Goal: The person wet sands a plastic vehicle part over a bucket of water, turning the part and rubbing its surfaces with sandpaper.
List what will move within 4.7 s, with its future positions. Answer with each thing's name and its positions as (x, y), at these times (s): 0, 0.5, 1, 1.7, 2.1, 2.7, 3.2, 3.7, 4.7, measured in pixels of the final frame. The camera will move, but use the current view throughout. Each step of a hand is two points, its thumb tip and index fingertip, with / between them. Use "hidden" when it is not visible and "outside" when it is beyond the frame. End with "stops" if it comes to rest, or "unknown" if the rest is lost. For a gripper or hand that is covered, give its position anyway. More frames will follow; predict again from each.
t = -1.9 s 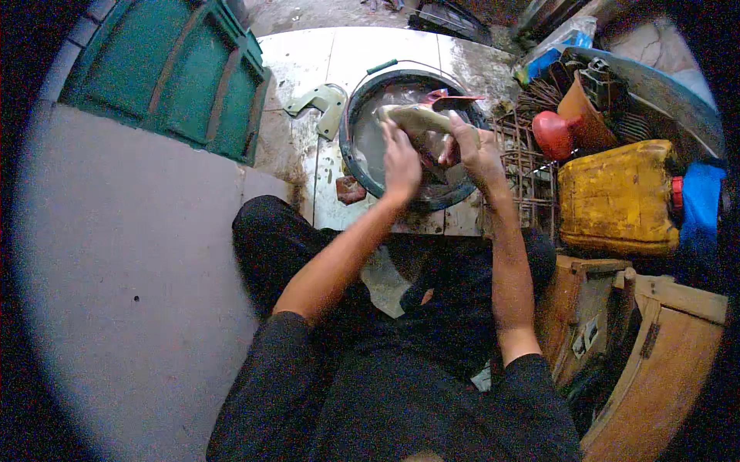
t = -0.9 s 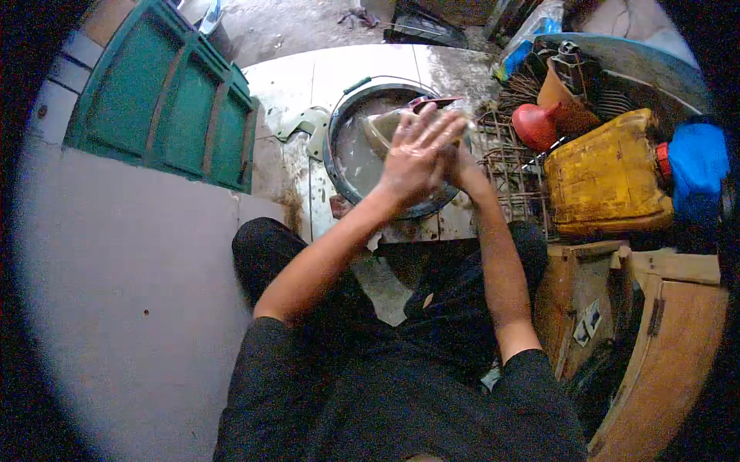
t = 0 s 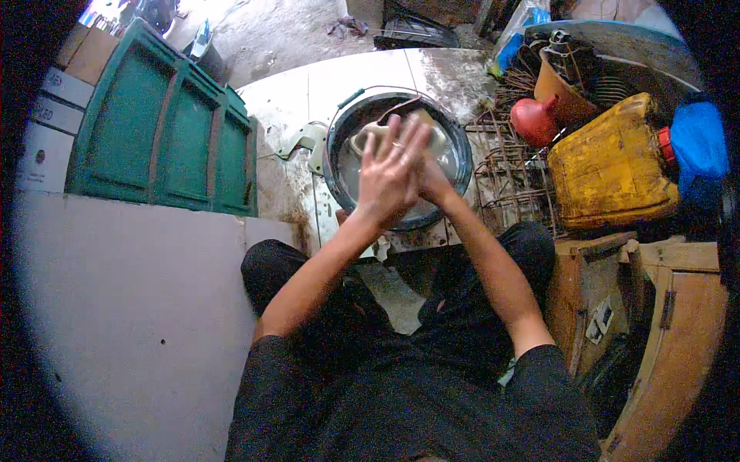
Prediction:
beige and red plastic vehicle part: (414, 122) (412, 140) (415, 133) (411, 141) (409, 148) (400, 148) (417, 139) (416, 143) (409, 140)
piece of sandpaper: hidden hidden hidden (424, 133) (412, 133) (395, 133) (408, 113) (408, 121) (408, 135)
left hand: (423, 162)/(429, 129) (402, 147)/(403, 116) (406, 151)/(403, 115) (413, 161)/(430, 138) (411, 161)/(428, 145) (387, 138)/(394, 128) (416, 157)/(423, 124) (420, 165)/(427, 130) (414, 156)/(411, 121)
right hand: (390, 166)/(394, 148) (399, 150)/(404, 154) (401, 150)/(405, 142) (396, 165)/(395, 150) (394, 158)/(395, 148) (398, 172)/(393, 163) (407, 159)/(409, 149) (402, 155)/(405, 148) (399, 156)/(398, 151)

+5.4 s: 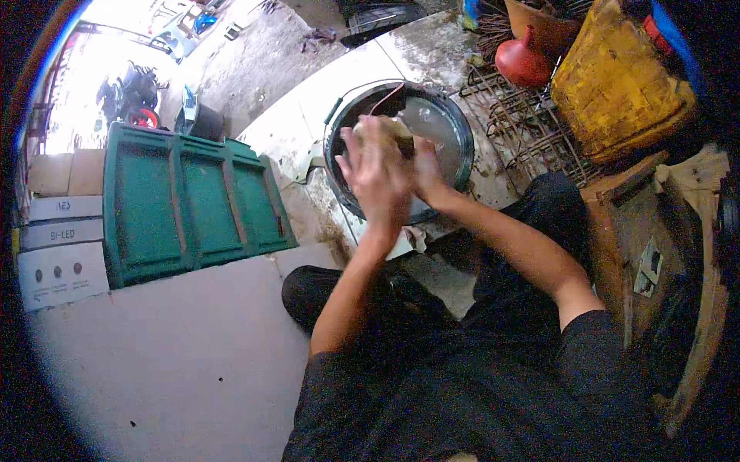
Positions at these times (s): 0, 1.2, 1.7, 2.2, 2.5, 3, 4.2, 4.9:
beige and red plastic vehicle part: (397, 129) (378, 131) (381, 131) (386, 130) (383, 131) (390, 132) (389, 139) (404, 125)
piece of sandpaper: hidden (345, 133) (351, 139) (351, 136) (349, 129) (360, 133) hidden (376, 120)
left hand: (395, 151)/(376, 119) (367, 138)/(362, 116) (371, 144)/(362, 123) (365, 135)/(372, 124) (376, 136)/(380, 122) (374, 137)/(381, 119) (370, 138)/(366, 116) (392, 145)/(396, 118)
right hand: (388, 146)/(385, 133) (376, 167)/(371, 146) (381, 163)/(380, 155) (385, 156)/(377, 147) (383, 158)/(378, 147) (384, 161)/(376, 150) (384, 170)/(376, 156) (387, 167)/(380, 157)

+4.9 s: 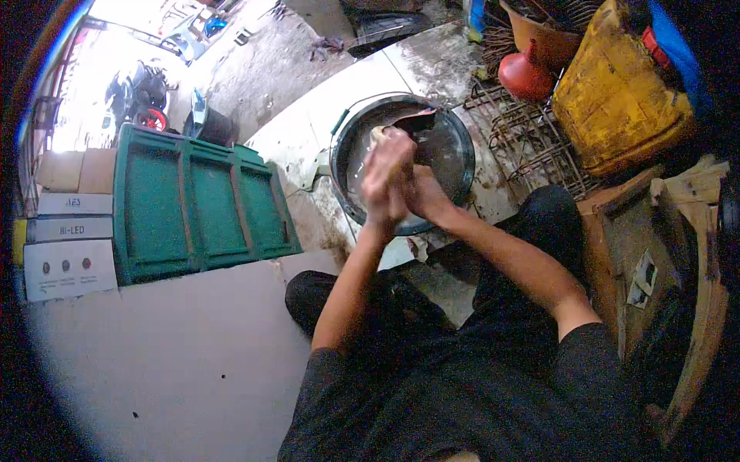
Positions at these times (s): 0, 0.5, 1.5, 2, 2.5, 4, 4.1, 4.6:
beige and red plastic vehicle part: (407, 139) (402, 144) (411, 136) (396, 140) (395, 141) (387, 176) (383, 179) (395, 170)
piece of sandpaper: (379, 135) hidden hidden (373, 146) hidden (354, 173) (361, 172) hidden
left hand: (394, 159)/(398, 133) (381, 159)/(391, 132) (382, 146)/(386, 125) (371, 148)/(376, 130) (394, 154)/(383, 135) (351, 180)/(362, 171) (355, 175)/(365, 179) (366, 176)/(369, 164)
right hand: (390, 179)/(383, 170) (389, 169)/(385, 164) (403, 171)/(399, 154) (409, 127)/(407, 121) (422, 116)/(415, 117) (396, 155)/(398, 170) (398, 156)/(402, 172) (404, 146)/(407, 165)

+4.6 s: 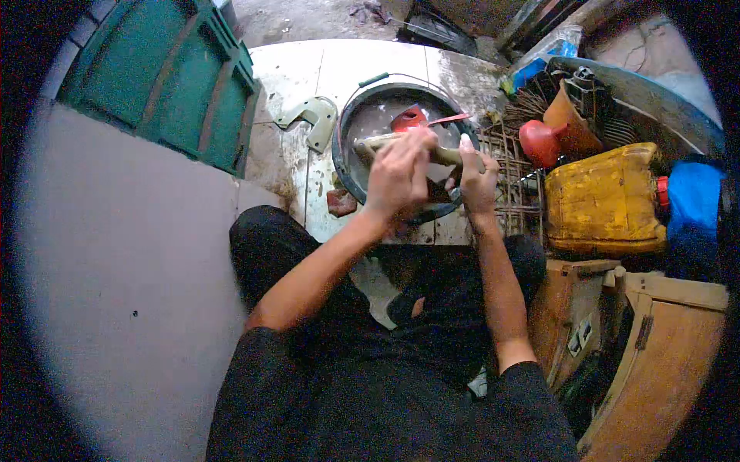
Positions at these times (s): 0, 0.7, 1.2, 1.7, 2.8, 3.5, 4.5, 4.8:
beige and red plastic vehicle part: (437, 154) (427, 150) (418, 146) (435, 144) (423, 147) (416, 146) (424, 153) (428, 155)
left hand: (417, 142)/(421, 134) (405, 140)/(408, 142) (386, 143)/(384, 135) (422, 155)/(425, 127) (388, 125)/(391, 114) (430, 168)/(438, 152) (423, 159)/(433, 141) (416, 155)/(424, 136)
right hand: (464, 139)/(448, 156) (469, 135)/(451, 150) (469, 136)/(450, 153) (463, 140)/(448, 139) (425, 161)/(417, 154) (416, 177)/(411, 166) (415, 169)/(414, 160) (414, 164)/(409, 160)

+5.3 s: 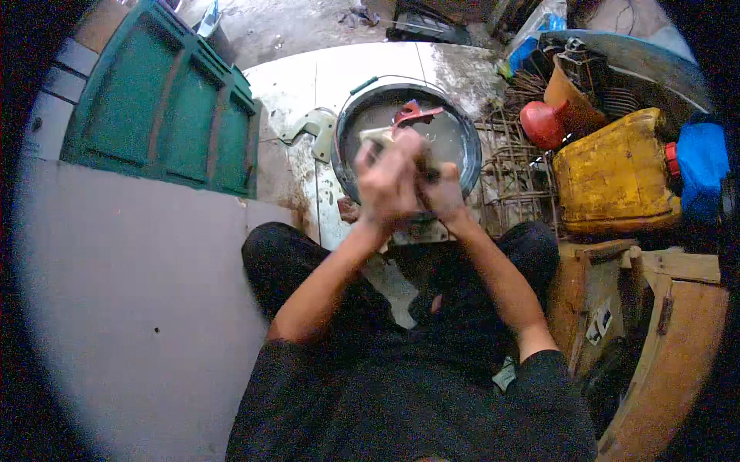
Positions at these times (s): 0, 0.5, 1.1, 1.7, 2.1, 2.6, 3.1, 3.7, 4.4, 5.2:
beige and red plastic vehicle part: (419, 152) (427, 150) (414, 152) (419, 152) (410, 138) (425, 139) (445, 142) (420, 129) (435, 143) (434, 143)
piece of sandpaper: hidden hidden (391, 134) (393, 135) (394, 135) (395, 136) (410, 137) hidden hidden hidden
left hand: (402, 156)/(406, 132) (408, 150)/(413, 127) (406, 155)/(407, 129) (411, 165)/(418, 139) (425, 173)/(440, 150) (399, 139)/(401, 127) (415, 141)/(417, 117) (431, 167)/(437, 136) (428, 166)/(438, 139) (424, 162)/(432, 135)
right hand: (406, 163)/(402, 162) (413, 157)/(407, 152) (409, 166)/(407, 159) (410, 172)/(407, 170) (409, 175)/(415, 158) (427, 170)/(412, 159) (464, 139)/(446, 148) (455, 159)/(434, 139) (490, 144)/(423, 140) (485, 137)/(419, 137)

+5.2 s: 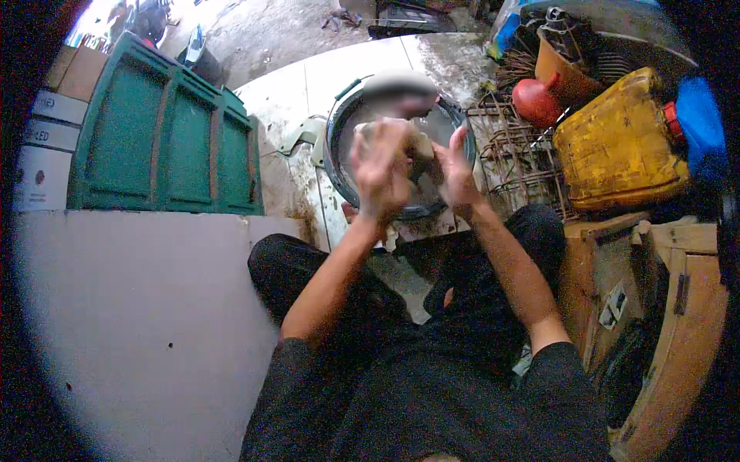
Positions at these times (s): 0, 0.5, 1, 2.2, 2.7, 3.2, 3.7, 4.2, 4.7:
beige and red plastic vehicle part: (414, 139) (414, 137) (413, 138) (397, 138) (379, 127) (384, 128) (390, 129) (386, 129) (376, 132)
piece of sandpaper: hidden (399, 135) (401, 137) (354, 138) (400, 147) (413, 144) (413, 143) (410, 137) (385, 144)
left hand: (405, 159)/(410, 131) (406, 161)/(409, 130) (404, 166)/(408, 134) (362, 140)/(366, 133) (391, 166)/(397, 134) (401, 165)/(406, 137) (402, 162)/(408, 134) (397, 160)/(402, 131) (391, 159)/(392, 129)
right hand: (465, 125)/(399, 135) (464, 124)/(398, 131) (463, 126)/(396, 132) (394, 158)/(387, 132) (398, 160)/(390, 145) (404, 158)/(394, 139) (403, 161)/(396, 137) stops

